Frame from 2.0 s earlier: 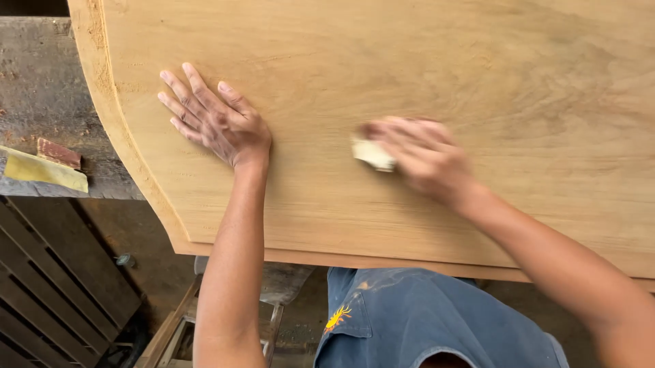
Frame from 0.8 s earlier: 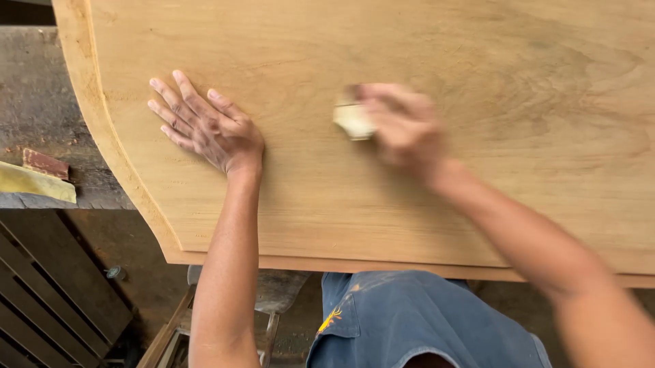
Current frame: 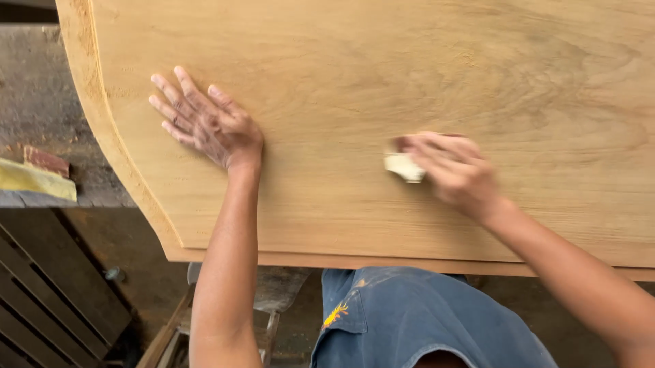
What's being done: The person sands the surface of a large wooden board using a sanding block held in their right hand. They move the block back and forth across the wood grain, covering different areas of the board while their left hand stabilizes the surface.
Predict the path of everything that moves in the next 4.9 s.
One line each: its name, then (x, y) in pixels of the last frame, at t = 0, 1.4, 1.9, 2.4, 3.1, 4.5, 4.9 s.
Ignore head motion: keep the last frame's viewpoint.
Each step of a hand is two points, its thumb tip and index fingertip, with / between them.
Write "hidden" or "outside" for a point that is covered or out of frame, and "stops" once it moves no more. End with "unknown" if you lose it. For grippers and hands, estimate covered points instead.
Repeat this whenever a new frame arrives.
sanding block with sandpaper: (406, 162) (395, 157) (371, 161) (360, 136) (450, 160) (475, 287) (516, 281)
left hand: (210, 86)/(173, 71) (425, 192)/(433, 151) (398, 190)/(398, 150) (394, 156)/(382, 122) (447, 186)/(462, 156) (473, 293)/(489, 284) (510, 291)/(530, 281)
right hand: (434, 161)/(412, 154) (582, 217)/(574, 226) unknown

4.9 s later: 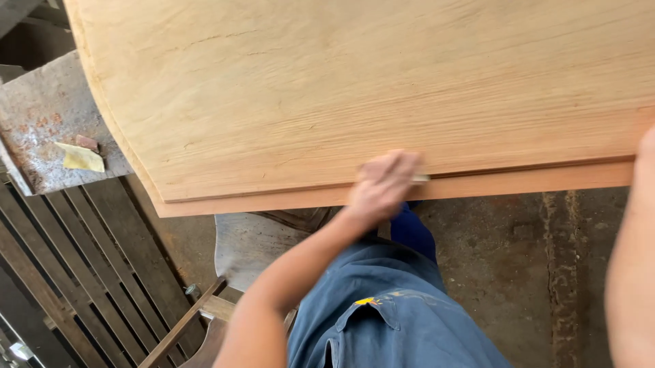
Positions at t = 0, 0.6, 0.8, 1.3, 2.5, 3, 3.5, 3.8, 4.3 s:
sanding block with sandpaper: (401, 172) (461, 167) (413, 167) (436, 172) (525, 172) (549, 164) (536, 172) (590, 166) (553, 161)
wooden chair with gray seat: (251, 254) (251, 254) (251, 254) (251, 254) (251, 254) (251, 254) (251, 254) (251, 254) (289, 250)
left hand: (396, 184)/(420, 170) (480, 193)/(493, 162) (402, 184)/(428, 168) (433, 189)/(453, 174) (509, 190)/(534, 175) (531, 183)/(561, 168) (532, 188)/(542, 167) (571, 184)/(586, 167) (543, 181)/(549, 163)

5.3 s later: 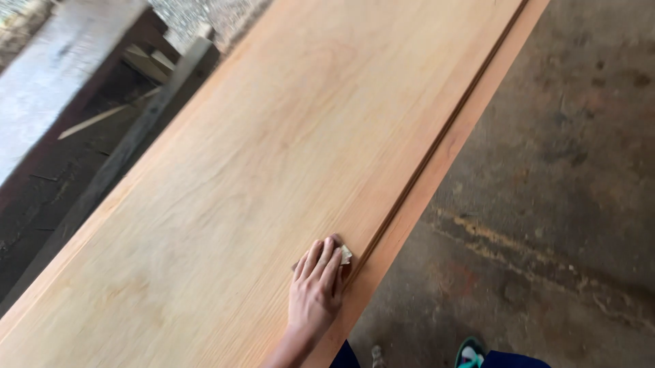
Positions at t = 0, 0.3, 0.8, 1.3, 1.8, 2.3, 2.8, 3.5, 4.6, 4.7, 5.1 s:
sanding block with sandpaper: (333, 256) (323, 282) (292, 365) (275, 358) (308, 307) (325, 296) (326, 284) (323, 277) (331, 283) (310, 320) (335, 294)
left hand: (340, 271)/(340, 251) (338, 296)/(333, 278) outside/(299, 361) (247, 308)/(246, 299) (205, 210)/(183, 202) (203, 208)/(180, 202) (203, 210)/(181, 203) (198, 209)/(176, 201) (204, 209)/(182, 201) stops

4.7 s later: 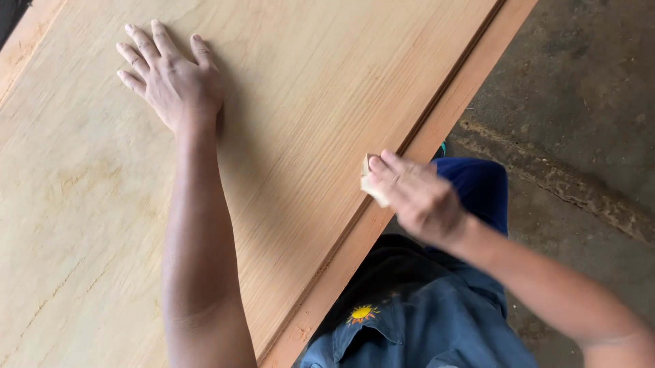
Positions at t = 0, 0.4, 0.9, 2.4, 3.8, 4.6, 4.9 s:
sanding block with sandpaper: (377, 180) (405, 150) (411, 131) (351, 193) hidden (393, 139) (423, 102)
left hand: (196, 38)/(154, 23) (198, 39)/(155, 24) (195, 40)/(156, 27) (197, 41)/(154, 27) (180, 40)/(138, 25) (195, 32)/(155, 19) (197, 34)/(156, 21)
right hand: (389, 168)/(378, 157) (407, 150)/(401, 138) (417, 133)/(412, 114) (370, 182)/(357, 161) unknown

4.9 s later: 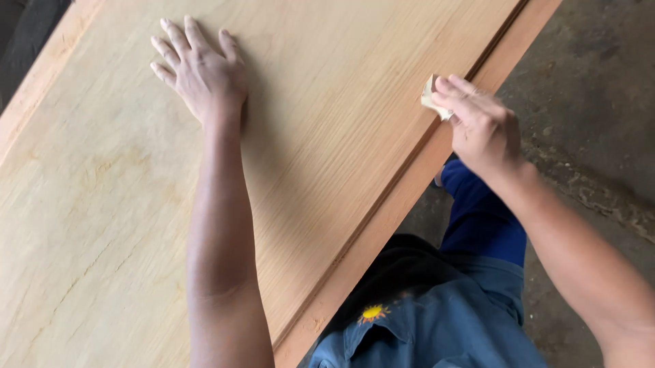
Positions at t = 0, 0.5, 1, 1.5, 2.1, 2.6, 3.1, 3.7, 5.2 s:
sanding block with sandpaper: (437, 98) (387, 174) (416, 155) (445, 105) (370, 192) (408, 105) (386, 120) (396, 173) (415, 140)
right hand: (439, 114)/(429, 98) (407, 166)/(397, 147) (421, 157)/(413, 147) (450, 119)/(439, 97) (376, 189)/(367, 174) (404, 122)/(402, 106) (386, 123)/(382, 108) (398, 176)/(392, 165) (412, 150)/(407, 139)

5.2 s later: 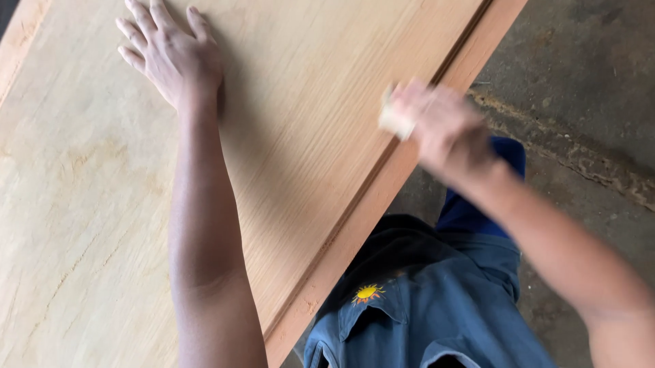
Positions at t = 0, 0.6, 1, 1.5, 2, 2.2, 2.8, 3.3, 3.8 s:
sanding block with sandpaper: (397, 113) (338, 195) (334, 203) (371, 150) (416, 81) (341, 203) (415, 72) (367, 148) (334, 210)
right hand: (394, 124)/(388, 112) (360, 187)/(341, 169) (355, 193)/(337, 173) (384, 152)/(370, 141) (422, 96)/(411, 78) (359, 201)/(340, 180) (427, 90)/(411, 67) (388, 151)/(371, 130) (354, 202)/(337, 191)

